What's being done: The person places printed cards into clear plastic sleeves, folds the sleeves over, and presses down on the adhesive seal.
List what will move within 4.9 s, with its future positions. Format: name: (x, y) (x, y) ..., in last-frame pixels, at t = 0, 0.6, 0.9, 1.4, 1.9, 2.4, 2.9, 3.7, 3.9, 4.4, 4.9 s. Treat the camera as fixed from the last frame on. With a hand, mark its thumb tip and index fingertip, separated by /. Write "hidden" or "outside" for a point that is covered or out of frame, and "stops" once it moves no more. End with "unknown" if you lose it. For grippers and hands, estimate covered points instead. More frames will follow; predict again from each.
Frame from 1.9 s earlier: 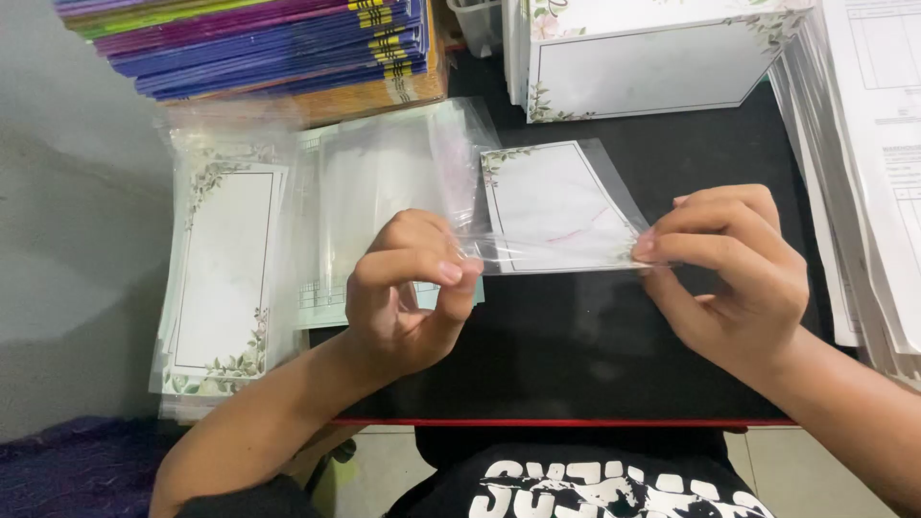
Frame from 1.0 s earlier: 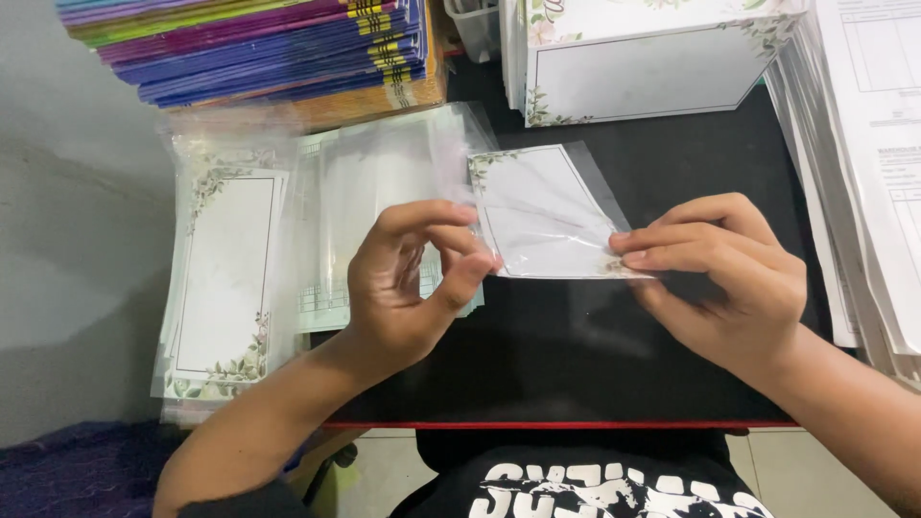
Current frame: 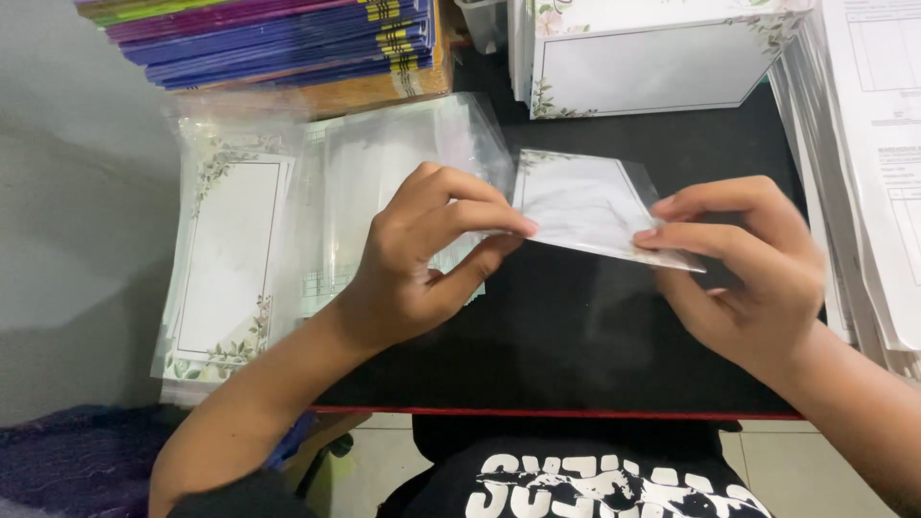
floral card in clear sleeve: (587, 209) (608, 190) (488, 208) (259, 183) (168, 237) (209, 266) (199, 281) (210, 265) (214, 264) (224, 254) (224, 254)
left hand: (511, 236)/(523, 231) (519, 248)/(520, 180) (382, 170)/(384, 148) (149, 189)/(145, 116) (104, 183)/(103, 181) (179, 215)/(159, 187) (169, 286)/(133, 238) (250, 335)/(154, 246) (266, 338)/(159, 245) (349, 356)/(263, 227) (505, 392)/(527, 339)
right hand: (657, 236)/(648, 238) (706, 169)/(706, 139) (572, 119)/(562, 79) unknown

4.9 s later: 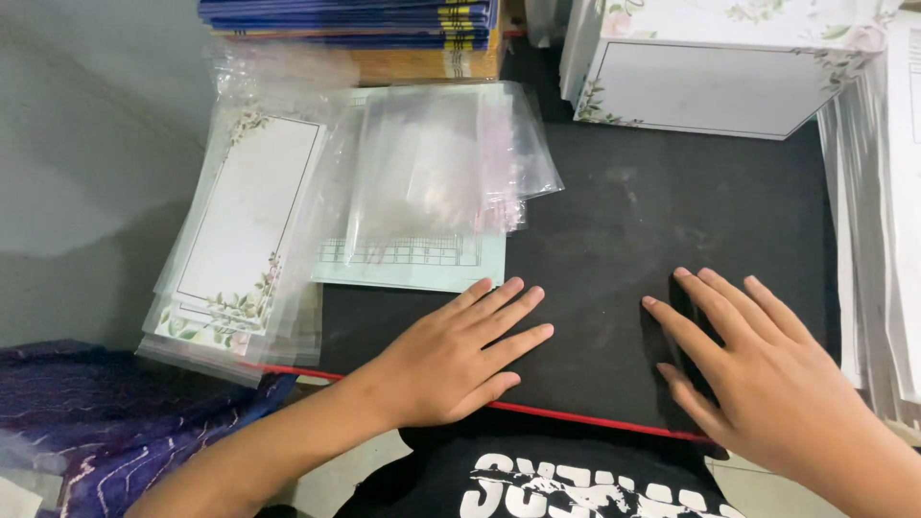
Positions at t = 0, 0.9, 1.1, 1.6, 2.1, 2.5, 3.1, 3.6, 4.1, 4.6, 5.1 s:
floral invitation card: (741, 19) (741, 19) (730, 8) (742, 29) (639, 301) (631, 310) (632, 311) (637, 309) (638, 299) (635, 283) (633, 273)
left hand: (519, 378)/(550, 328) (617, 135)/(696, 30) (656, 101)/outside (670, 79)/(729, 21) (599, 317)/(632, 283) (602, 358)/(618, 275) (603, 417)/(646, 353) (601, 349)/(638, 337) (595, 338)/(627, 328) (595, 297)/(597, 306) (581, 268)/(580, 296)
right hand: (666, 373)/(650, 302) (669, 352)/(668, 287) (670, 351)/(668, 286) (672, 352)/(670, 296) (672, 347)/(642, 304) (615, 370)/(614, 293) (616, 375)/(656, 239) (620, 361)/(619, 270) (622, 354)/(620, 268) (634, 333)/(621, 272) (653, 312)/(627, 289)

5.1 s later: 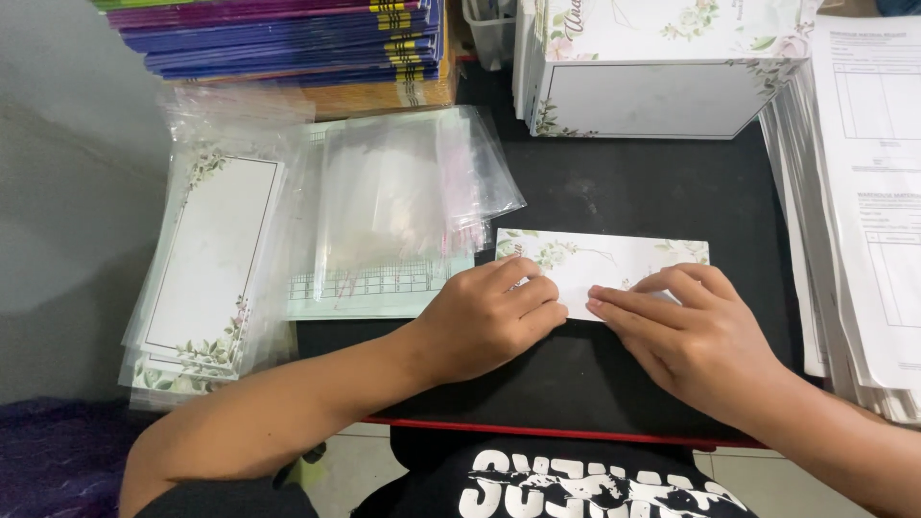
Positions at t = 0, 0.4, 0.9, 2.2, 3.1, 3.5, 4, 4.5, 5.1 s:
left hand: (541, 285)/(543, 313) (559, 301)/(541, 321) (546, 302)/(535, 324) (534, 311)/(537, 326) (553, 311)/(530, 321) (550, 291)/(518, 314) (546, 293)/(546, 302) (532, 281)/(549, 294) (550, 289)/(561, 299)
right hand: (616, 321)/(589, 301) (620, 323)/(589, 297) (622, 323)/(590, 297) (608, 327)/(612, 320) (626, 317)/(629, 320) (619, 320)/(638, 323) (627, 314)/(641, 323) (708, 334)/(700, 323) (657, 332)/(612, 299)

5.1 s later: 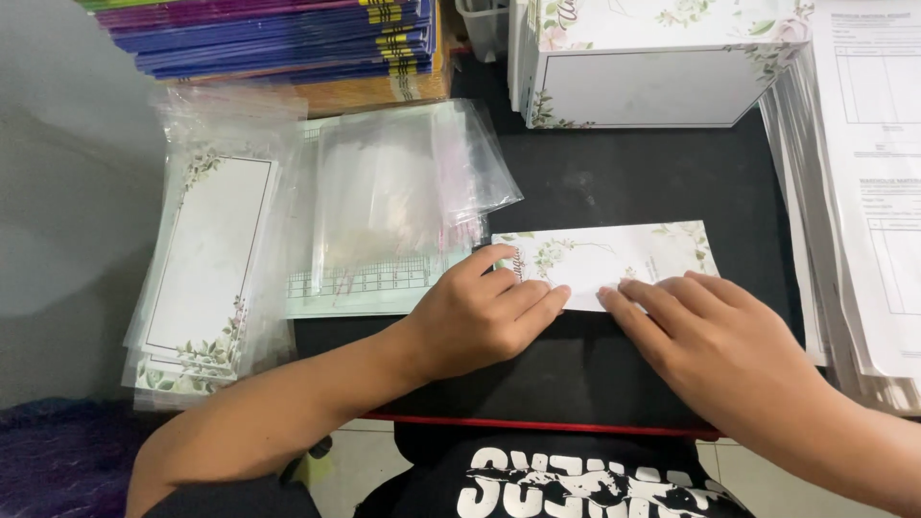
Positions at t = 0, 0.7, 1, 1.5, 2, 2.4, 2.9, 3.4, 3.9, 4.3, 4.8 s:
left hand: (548, 283)/(558, 294) (549, 301)/(522, 321) (554, 302)/(525, 320) (546, 314)/(555, 321) (527, 294)/(511, 325) (547, 303)/(516, 322) (529, 309)/(518, 316) (533, 288)/(530, 313) (547, 319)/(514, 316) (573, 424)/(610, 318) (558, 327)/(574, 299)
right hand: (656, 325)/(611, 293) (620, 345)/(562, 305) (598, 333)/(589, 318) (599, 330)/(601, 327) (605, 322)/(607, 324) (607, 319)/(611, 318) (759, 312)/(725, 324) (575, 401)/(557, 301) (594, 399)/(592, 282) (602, 405)/(628, 248) (598, 418)/(597, 268)

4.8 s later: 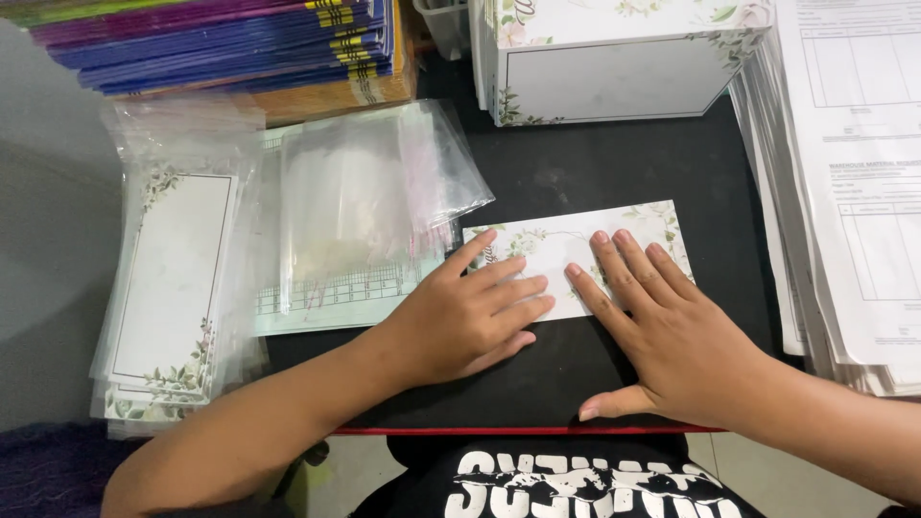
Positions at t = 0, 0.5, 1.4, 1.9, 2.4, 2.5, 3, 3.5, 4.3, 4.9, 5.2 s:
floral invitation card: (576, 263) (574, 261) (582, 313) stops
clear plastic sleeve: (345, 196) (345, 196) (345, 196) (345, 196) (369, 192) (356, 187) (344, 154) (510, 187) (598, 318) (592, 271) (598, 263)
left hand: (534, 333)/(548, 304) (532, 307)/(520, 306) (505, 340)/(509, 361) (409, 223)/(376, 146) (353, 202)/(343, 153) (343, 188)/(332, 139) (296, 150)/(275, 86) (486, 300)/(474, 188) (460, 284)/(465, 261) (420, 236)/(441, 236) (399, 256)/(415, 252)
right hand: (579, 423)/(569, 271) (575, 402)/(565, 273) (573, 384)/(555, 345) (573, 389)/(557, 348) (571, 384)/(557, 345) (574, 386)/(558, 345) (574, 384)/(558, 347) (583, 383)/(581, 286) (689, 314)/(674, 323) (678, 302)/(693, 299) (687, 293)/(697, 277)

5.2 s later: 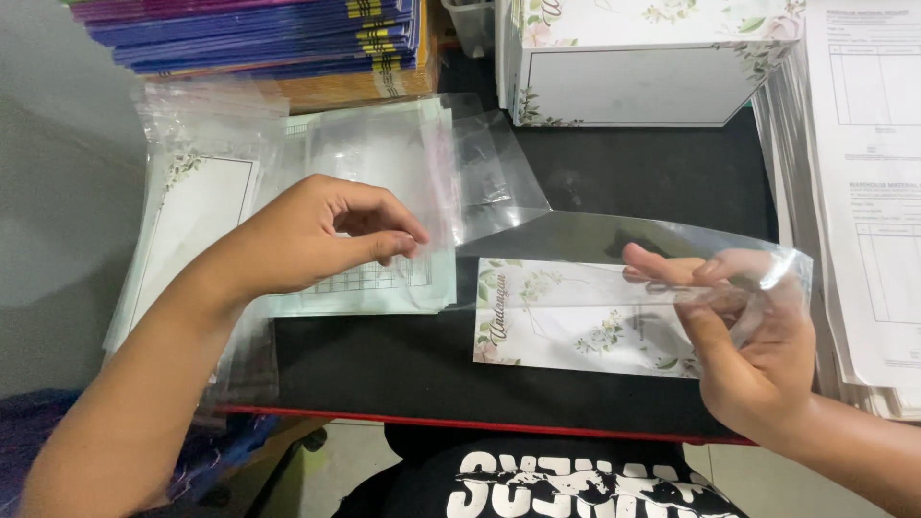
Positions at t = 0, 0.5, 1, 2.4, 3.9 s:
clear plastic sleeve: (604, 266) (536, 269) (434, 213) (601, 348) (537, 252)
left hand: (409, 246)/(424, 244) (381, 203)/(372, 205) (344, 175)/(340, 170) (573, 312)/(635, 231) (533, 305)/(538, 236)
right hand: (691, 301)/(702, 286) (665, 355)/(718, 280) (598, 368)/(586, 312) (693, 387)/(642, 386) (575, 351)/(598, 233)

